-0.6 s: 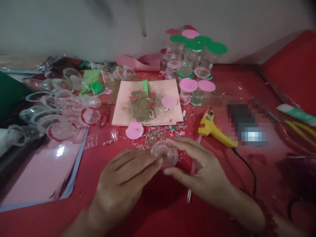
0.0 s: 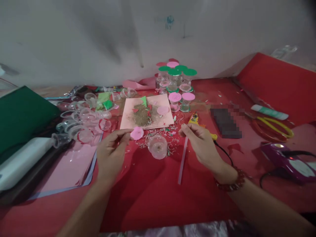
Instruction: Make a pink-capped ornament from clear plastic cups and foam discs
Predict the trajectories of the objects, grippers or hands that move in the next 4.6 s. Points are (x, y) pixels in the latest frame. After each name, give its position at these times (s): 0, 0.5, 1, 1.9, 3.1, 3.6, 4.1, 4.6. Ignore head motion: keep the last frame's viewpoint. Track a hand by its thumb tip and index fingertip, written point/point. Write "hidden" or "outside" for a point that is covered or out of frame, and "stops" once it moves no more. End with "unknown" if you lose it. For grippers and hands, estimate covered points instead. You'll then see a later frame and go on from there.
clear plastic cup hourglass with pink base: (158, 146) (158, 147) (151, 141) (152, 149) (155, 148) (156, 147) stops
left hand: (128, 136)/(131, 130) (161, 156)/(153, 128) (156, 149)/(147, 125) (121, 133)/(135, 132) (153, 134)/(156, 139) (152, 138)/(158, 137) (155, 138)/(153, 143) (151, 138)/(156, 140)
right hand: (182, 126)/(180, 134) (177, 131)/(183, 144) (171, 139)/(173, 135) (153, 162)/(154, 131) (156, 154)/(154, 136) (155, 155)/(156, 138) (157, 152)/(158, 141) (156, 153)/(158, 140)

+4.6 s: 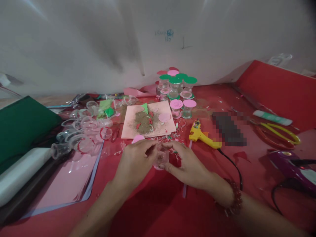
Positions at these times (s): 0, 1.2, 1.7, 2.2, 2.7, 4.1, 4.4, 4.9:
left hand: (155, 148)/(159, 149) (148, 148)/(150, 152) (141, 146)/(142, 149) (136, 158)/(136, 161) (139, 155)/(140, 157) (149, 162)/(149, 150) (151, 160)/(154, 145) (149, 162)/(159, 147)

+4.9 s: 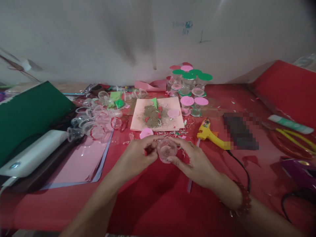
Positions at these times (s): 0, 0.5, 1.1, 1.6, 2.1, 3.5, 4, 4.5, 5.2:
left hand: (158, 153)/(167, 140) (155, 151)/(159, 142) (156, 155)/(162, 155) (157, 143)/(160, 144) (158, 142)/(158, 149) (155, 148)/(159, 150) (154, 148)/(159, 149) (158, 153)/(160, 154) (160, 154)/(165, 154)

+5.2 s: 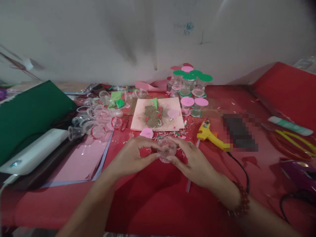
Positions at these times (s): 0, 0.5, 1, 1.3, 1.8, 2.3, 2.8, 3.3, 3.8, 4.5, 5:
left hand: (159, 153)/(164, 154) (155, 154)/(163, 155) (158, 149)/(164, 146) (159, 146)/(165, 140) (159, 147)/(168, 140) (164, 150)/(170, 145) (165, 152)/(169, 139) (169, 157)/(171, 136) stops

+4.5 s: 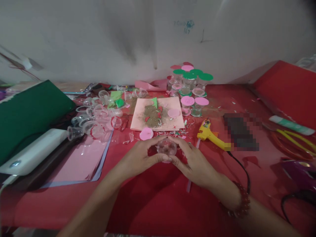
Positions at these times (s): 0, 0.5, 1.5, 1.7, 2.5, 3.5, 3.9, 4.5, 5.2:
left hand: (169, 156)/(172, 138) (170, 157)/(172, 138) (169, 156)/(171, 138) (169, 156)/(171, 138) (169, 156)/(170, 137) (169, 154)/(169, 137) (170, 155)/(173, 137) (161, 140)/(166, 136) (161, 144)/(165, 138)
right hand: (169, 157)/(168, 138) (169, 157)/(168, 139) (169, 157)/(168, 138) (169, 157)/(168, 138) (169, 157)/(168, 139) (169, 156)/(168, 138) (170, 156)/(167, 139) (190, 139)/(189, 151) (181, 143)/(177, 140)

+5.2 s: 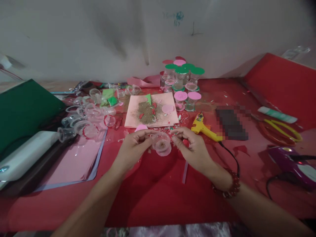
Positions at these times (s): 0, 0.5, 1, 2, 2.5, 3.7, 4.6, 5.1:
clear plastic cup hourglass with pink base: (162, 144) (157, 135) (158, 137) (165, 141) (169, 138) (166, 142) stops
pink foam disc: (141, 128) (141, 128) (141, 128) (141, 128) (143, 130) (139, 130) (132, 104) hidden
left hand: (155, 140)/(159, 134) (146, 130)/(146, 125) (148, 128)/(151, 125) (161, 140)/(158, 123) (143, 127)/(143, 133) (141, 132)/(137, 124) (130, 106)/(131, 106) unknown
right hand: (174, 137)/(171, 135) (175, 132)/(169, 128) (169, 139)/(164, 133) (172, 139)/(167, 128) (178, 129)/(172, 132) (178, 129)/(176, 137) (175, 133)/(171, 133) (175, 134)/(170, 134)

